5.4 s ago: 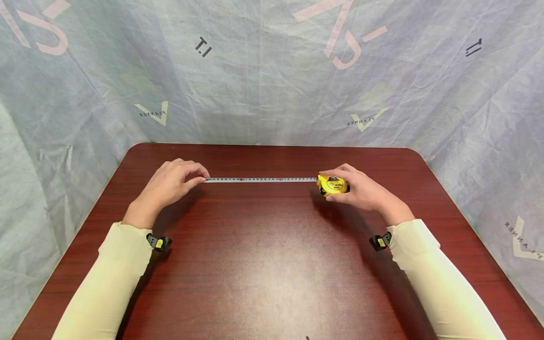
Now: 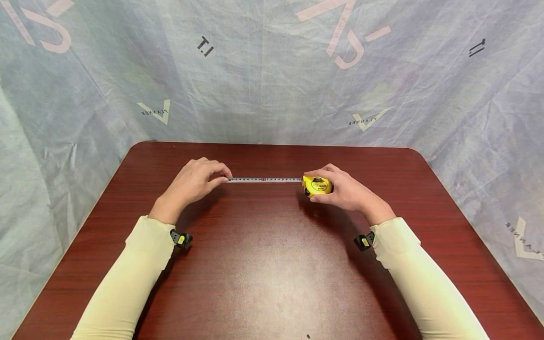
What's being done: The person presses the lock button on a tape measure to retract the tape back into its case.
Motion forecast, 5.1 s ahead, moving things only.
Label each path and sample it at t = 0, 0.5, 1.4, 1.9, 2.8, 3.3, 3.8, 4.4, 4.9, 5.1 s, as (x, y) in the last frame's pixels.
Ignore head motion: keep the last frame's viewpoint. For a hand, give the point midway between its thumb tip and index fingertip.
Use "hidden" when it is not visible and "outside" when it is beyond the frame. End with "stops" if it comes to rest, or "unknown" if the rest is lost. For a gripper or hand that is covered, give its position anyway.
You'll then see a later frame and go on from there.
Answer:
yellow tape measure: (318, 186) (315, 186) (311, 187) (310, 187) (304, 187) (302, 187) (300, 187) (298, 187) stops
left hand: (229, 180) (231, 181) (236, 181) (238, 181) (242, 182) (244, 182) (247, 182) (251, 183) (254, 183) (255, 183)
right hand: (309, 188) (306, 188) (302, 188) (300, 188) (295, 189) (292, 189) (292, 189) stops

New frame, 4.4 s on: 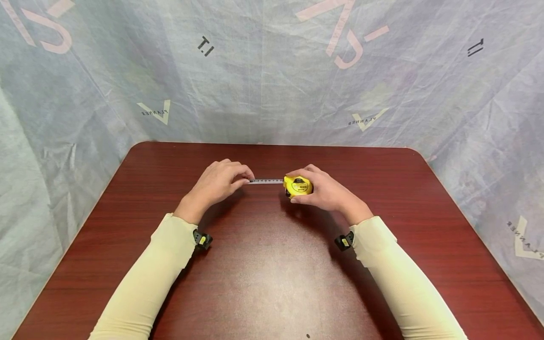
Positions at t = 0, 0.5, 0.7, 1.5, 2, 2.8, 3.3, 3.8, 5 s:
left hand: (251, 182) (254, 182) (255, 182) (260, 182) (264, 182) stops

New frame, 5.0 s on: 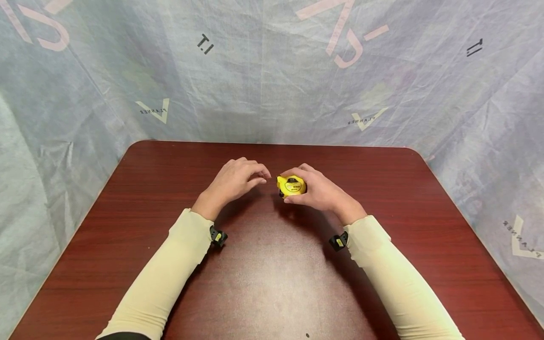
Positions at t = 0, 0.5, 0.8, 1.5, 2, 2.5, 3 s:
yellow tape measure: (292, 186) (299, 187) (307, 188) (332, 193) (356, 197) (369, 199) (379, 201)
left hand: (267, 181) (261, 183) (255, 184) (231, 185) (206, 187) (189, 188) (183, 189)
right hand: (284, 190) (291, 190) (298, 191) (325, 195) (349, 198) (362, 200) (372, 201)

